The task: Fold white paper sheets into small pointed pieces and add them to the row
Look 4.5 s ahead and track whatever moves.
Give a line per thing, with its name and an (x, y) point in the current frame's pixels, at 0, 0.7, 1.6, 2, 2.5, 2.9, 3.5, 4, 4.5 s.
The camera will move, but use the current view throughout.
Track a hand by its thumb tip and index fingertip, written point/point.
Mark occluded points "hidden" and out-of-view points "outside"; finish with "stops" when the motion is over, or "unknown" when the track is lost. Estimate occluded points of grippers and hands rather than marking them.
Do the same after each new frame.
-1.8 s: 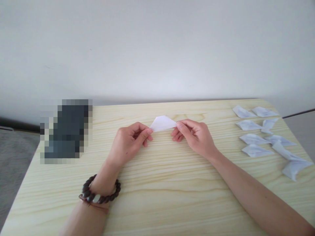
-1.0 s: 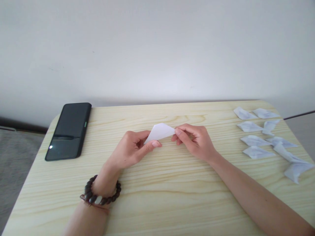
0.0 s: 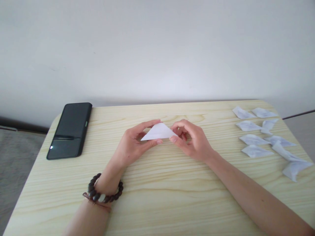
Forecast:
white folded paper piece: (160, 132) (159, 137) (162, 135) (165, 138) (164, 140) (165, 140) (167, 141) (169, 139) (168, 136)
left hand: (163, 141)/(160, 122) (164, 143)/(163, 128) (165, 141)/(163, 130) (164, 142)/(167, 129) (159, 141)/(165, 128) (160, 142)/(166, 133) (159, 142)/(169, 129) (164, 140)/(169, 130) (165, 136)/(168, 126)
right hand: (170, 139)/(172, 133) (168, 144)/(173, 137) (170, 139)/(172, 142) (172, 137)/(175, 144) (171, 138)/(175, 147) (171, 138)/(173, 144) (171, 139)/(172, 141) (175, 138)/(174, 133) (178, 137)/(169, 134)

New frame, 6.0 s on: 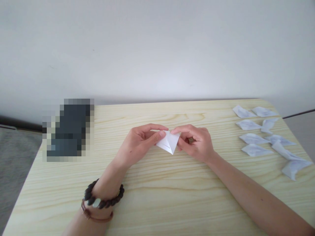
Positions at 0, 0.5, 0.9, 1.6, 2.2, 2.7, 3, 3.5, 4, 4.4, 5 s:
left hand: (166, 134)/(168, 132) (166, 134)/(167, 135) (169, 138)/(170, 137) (168, 139)/(168, 138) (168, 136)/(167, 136) (169, 138)/(169, 136) (168, 135)/(166, 135) (167, 137)/(166, 135) (164, 135)/(164, 134) stops

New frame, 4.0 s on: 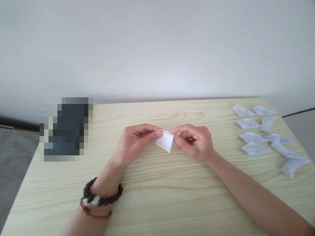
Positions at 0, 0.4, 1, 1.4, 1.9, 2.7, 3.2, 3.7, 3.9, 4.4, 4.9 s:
white folded paper piece: (165, 141) (166, 140) (166, 139) (166, 138) (167, 139) (166, 137) (165, 134) (165, 134) (166, 135) (163, 133) (166, 140)
left hand: (163, 134)/(163, 133) (164, 134)/(164, 132) (164, 134)/(163, 132) (164, 134)/(164, 132) (165, 135)/(166, 133) (164, 132)/(162, 128) (169, 135)/(162, 123) (168, 134)/(166, 128) (167, 132)/(166, 130) (170, 138)/(167, 132) (166, 137)/(167, 149)
right hand: (174, 138)/(171, 136) (175, 138)/(171, 137) (171, 137)/(171, 134) (170, 136)/(169, 134) (170, 135)/(170, 137) (169, 133)/(168, 131) (173, 129)/(171, 131) (171, 129)/(170, 131) (171, 131)/(170, 133) (171, 132)/(170, 132) (172, 136)/(172, 140)

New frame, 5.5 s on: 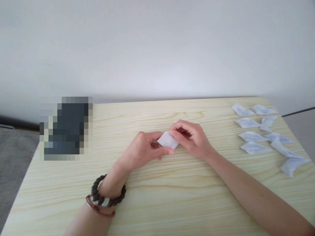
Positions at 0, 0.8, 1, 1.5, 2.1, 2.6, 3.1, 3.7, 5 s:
white folded paper piece: (168, 140) (168, 136) (169, 138) (170, 142) (166, 132) (161, 127) (159, 137) (162, 133) (163, 135)
left hand: (175, 150)/(167, 151) (171, 145)/(169, 151) (171, 147)/(169, 154) (167, 134)/(161, 147) (171, 140)/(164, 144) (168, 134)/(166, 133) (162, 129)/(162, 131) (161, 141)/(162, 129) (158, 132)/(160, 131)
right hand: (171, 133)/(171, 137) (172, 131)/(172, 136) (172, 134)/(172, 137) (172, 133)/(172, 138) (169, 133)/(171, 135) (171, 130)/(168, 124) (168, 138)/(172, 137) (172, 131)/(169, 131) (171, 132)/(169, 134)

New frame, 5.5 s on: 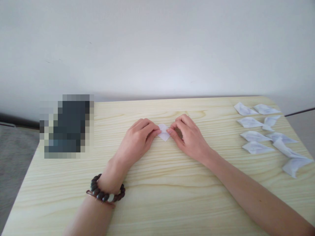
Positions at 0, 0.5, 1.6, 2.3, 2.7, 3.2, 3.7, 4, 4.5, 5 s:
left hand: (159, 131)/(160, 133) (157, 130)/(159, 133) (159, 131)/(160, 132) (160, 131)/(160, 129) (159, 131)/(158, 130) (161, 130)/(161, 125) (165, 133)/(166, 131) (163, 129)/(165, 128) (165, 134)/(167, 135) (163, 127)/(166, 124)
right hand: (168, 131)/(170, 132) (169, 131)/(172, 132) (170, 130)/(173, 133) (170, 129)/(173, 132) (172, 129)/(173, 128) (166, 134)/(168, 127) (169, 135)/(171, 141) (171, 133)/(174, 141) (171, 134)/(172, 141) (173, 130)/(171, 127)

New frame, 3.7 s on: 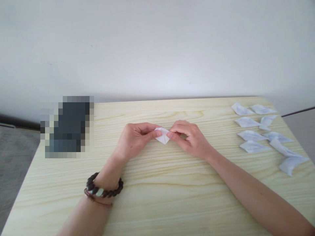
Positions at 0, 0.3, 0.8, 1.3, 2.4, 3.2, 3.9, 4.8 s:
white folded paper piece: (162, 135) (163, 135) (164, 135) (166, 127) (164, 131) (163, 134) (161, 133) (166, 134)
left hand: (164, 132)/(164, 131) (162, 128)/(164, 128) (164, 133)/(165, 135) (162, 126)/(165, 124) (159, 131)/(159, 132) (158, 131)/(160, 130) (154, 134)/(156, 132) (157, 137)/(161, 135)
right hand: (168, 134)/(170, 140) (169, 132)/(172, 140) (169, 134)/(171, 140) (171, 129)/(170, 127) (168, 131)/(167, 127) (173, 130)/(168, 129) (171, 134)/(165, 129) (171, 131)/(168, 127)

